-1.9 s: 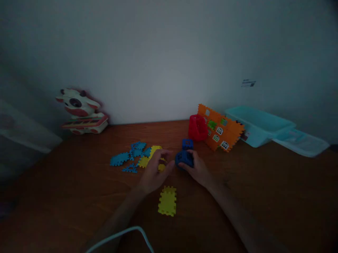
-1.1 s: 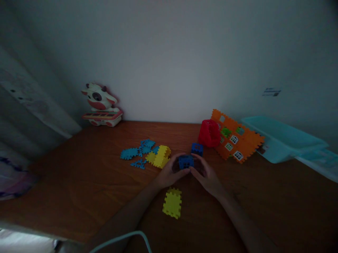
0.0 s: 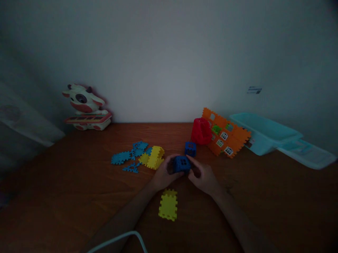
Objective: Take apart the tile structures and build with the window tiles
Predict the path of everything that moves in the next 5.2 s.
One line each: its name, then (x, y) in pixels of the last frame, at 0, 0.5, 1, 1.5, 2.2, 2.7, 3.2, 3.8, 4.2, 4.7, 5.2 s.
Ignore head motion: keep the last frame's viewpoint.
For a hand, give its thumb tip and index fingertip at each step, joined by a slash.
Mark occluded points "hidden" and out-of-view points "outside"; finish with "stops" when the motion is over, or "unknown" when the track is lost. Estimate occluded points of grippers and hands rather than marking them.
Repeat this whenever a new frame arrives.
left hand: (184, 174)/(179, 157) (183, 172)/(177, 157) (182, 169)/(176, 155) (181, 166)/(179, 158) (181, 170)/(180, 156) (183, 172)/(180, 157) (184, 173)/(181, 158) (183, 171)/(179, 156) (184, 173)/(180, 158) (175, 158)/(175, 154) (178, 170)/(178, 155)
right hand: (190, 171)/(185, 155) (189, 170)/(184, 154) (188, 165)/(184, 154) (187, 171)/(182, 157) (187, 172)/(181, 156) (187, 170)/(183, 158) (188, 173)/(182, 158) (186, 172)/(181, 155) (195, 164)/(191, 151) (192, 160)/(191, 157) (184, 168)/(182, 163)

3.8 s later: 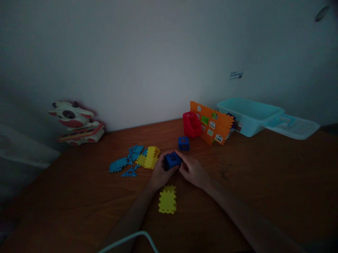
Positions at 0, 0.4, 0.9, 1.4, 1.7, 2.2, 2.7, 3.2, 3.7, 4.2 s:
dark blue window tile cube: (173, 160) (175, 161) (176, 157) (173, 161) (175, 160) (174, 160) (177, 157) (177, 161) (179, 166) (178, 166)
left hand: (178, 166)/(172, 153) (179, 167)/(173, 154) (169, 155)/(169, 151) (174, 166)/(171, 152) (172, 169)/(174, 156) (170, 165)/(171, 153) (171, 157)/(171, 155) (173, 158)/(172, 153) (175, 159)/(179, 161) (175, 159)/(180, 159)
right hand: (181, 166)/(173, 151) (189, 157)/(183, 146) (184, 154)/(184, 152) (180, 163)/(177, 158) (181, 164)/(179, 163) (182, 162)/(180, 161) (187, 158)/(182, 152) (190, 157)/(183, 150) (183, 158)/(185, 163) (184, 156)/(186, 160)

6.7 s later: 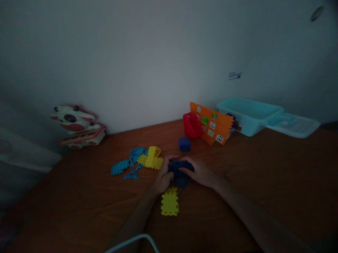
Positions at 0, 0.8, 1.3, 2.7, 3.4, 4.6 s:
dark blue window tile cube: (180, 171) (178, 164) (181, 165) (173, 164) (166, 164) (157, 169)
left hand: (172, 178)/(176, 158) (171, 158)/(173, 155) (179, 165)/(179, 158) unknown
right hand: (180, 168)/(178, 162) (181, 166)/(180, 162) (183, 163)/(184, 157) (179, 166)/(178, 166) (183, 162)/(181, 158) (192, 151)/(193, 147)

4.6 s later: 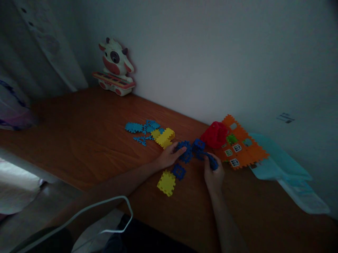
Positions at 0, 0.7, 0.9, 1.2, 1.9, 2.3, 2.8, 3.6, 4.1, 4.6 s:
dark blue window tile cube: (185, 153) (191, 166) stops
flat yellow tile panel: (167, 183) (167, 183) (167, 183) (167, 183) (171, 167) (174, 151) (184, 159) (190, 160) (187, 156) (196, 159)
left hand: (185, 147)/(184, 149) (185, 154)/(186, 148) (187, 159)/(188, 156) (165, 205)/(187, 183) (179, 171)/(181, 170) (180, 146)/(180, 148) (184, 150)/(183, 150) (189, 160)/(191, 156) (187, 158)/(194, 157) (189, 164)/(197, 157)
right hand: (205, 157)/(206, 153) (202, 157)/(200, 151) (202, 158)/(199, 151) (199, 157)/(199, 153) (204, 155)/(204, 154) (201, 156)/(204, 151) (186, 163)/(190, 155) (192, 161)/(197, 164) (185, 165)/(189, 157) (193, 161)/(193, 152)

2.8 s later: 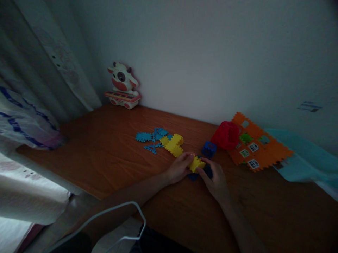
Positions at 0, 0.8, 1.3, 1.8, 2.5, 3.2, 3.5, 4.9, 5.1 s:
flat yellow tile panel: (196, 164) (203, 165) (199, 161) (209, 163) (202, 163) (204, 165) hidden hidden hidden
folded yellow tile structure: (173, 145) (173, 145) (173, 145) (173, 145) (177, 143) (190, 146) (200, 160) (198, 159) (197, 159)
left hand: (194, 154)/(193, 155) (201, 165)/(202, 161) (199, 162)/(206, 161) (201, 169)/(209, 161) (180, 148)/(175, 138) (185, 142)/(192, 145) (196, 156)/(200, 156) (199, 163)/(199, 159) (198, 160)/(198, 158)
right hand: (198, 169)/(202, 160) (205, 166)/(210, 169) (198, 171)/(200, 162) (205, 166)/(205, 156) (200, 167)/(202, 154) (199, 169)/(207, 153) (195, 174)/(206, 157) (199, 167)/(202, 162) (199, 168)/(201, 163)

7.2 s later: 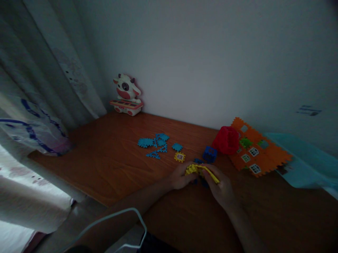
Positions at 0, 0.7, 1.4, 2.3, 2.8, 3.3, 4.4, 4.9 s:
folded yellow tile structure: (201, 171) (208, 175) (197, 167) (200, 173) (186, 165) (187, 160) (169, 142) (165, 150)
left hand: (199, 175)/(200, 171) (192, 176)/(201, 176) (197, 164)/(198, 163) (191, 179)/(198, 167) (186, 173)/(193, 164) (184, 148)/(191, 154) (172, 148)/(171, 140) (206, 207)/(209, 201)
right hand: (204, 172)/(200, 167) (213, 168)/(210, 170) (201, 172)/(199, 161) (207, 168)/(204, 168) (243, 163)/(239, 163) (225, 171)/(229, 158) (211, 168)/(210, 165) (208, 169)/(206, 167)

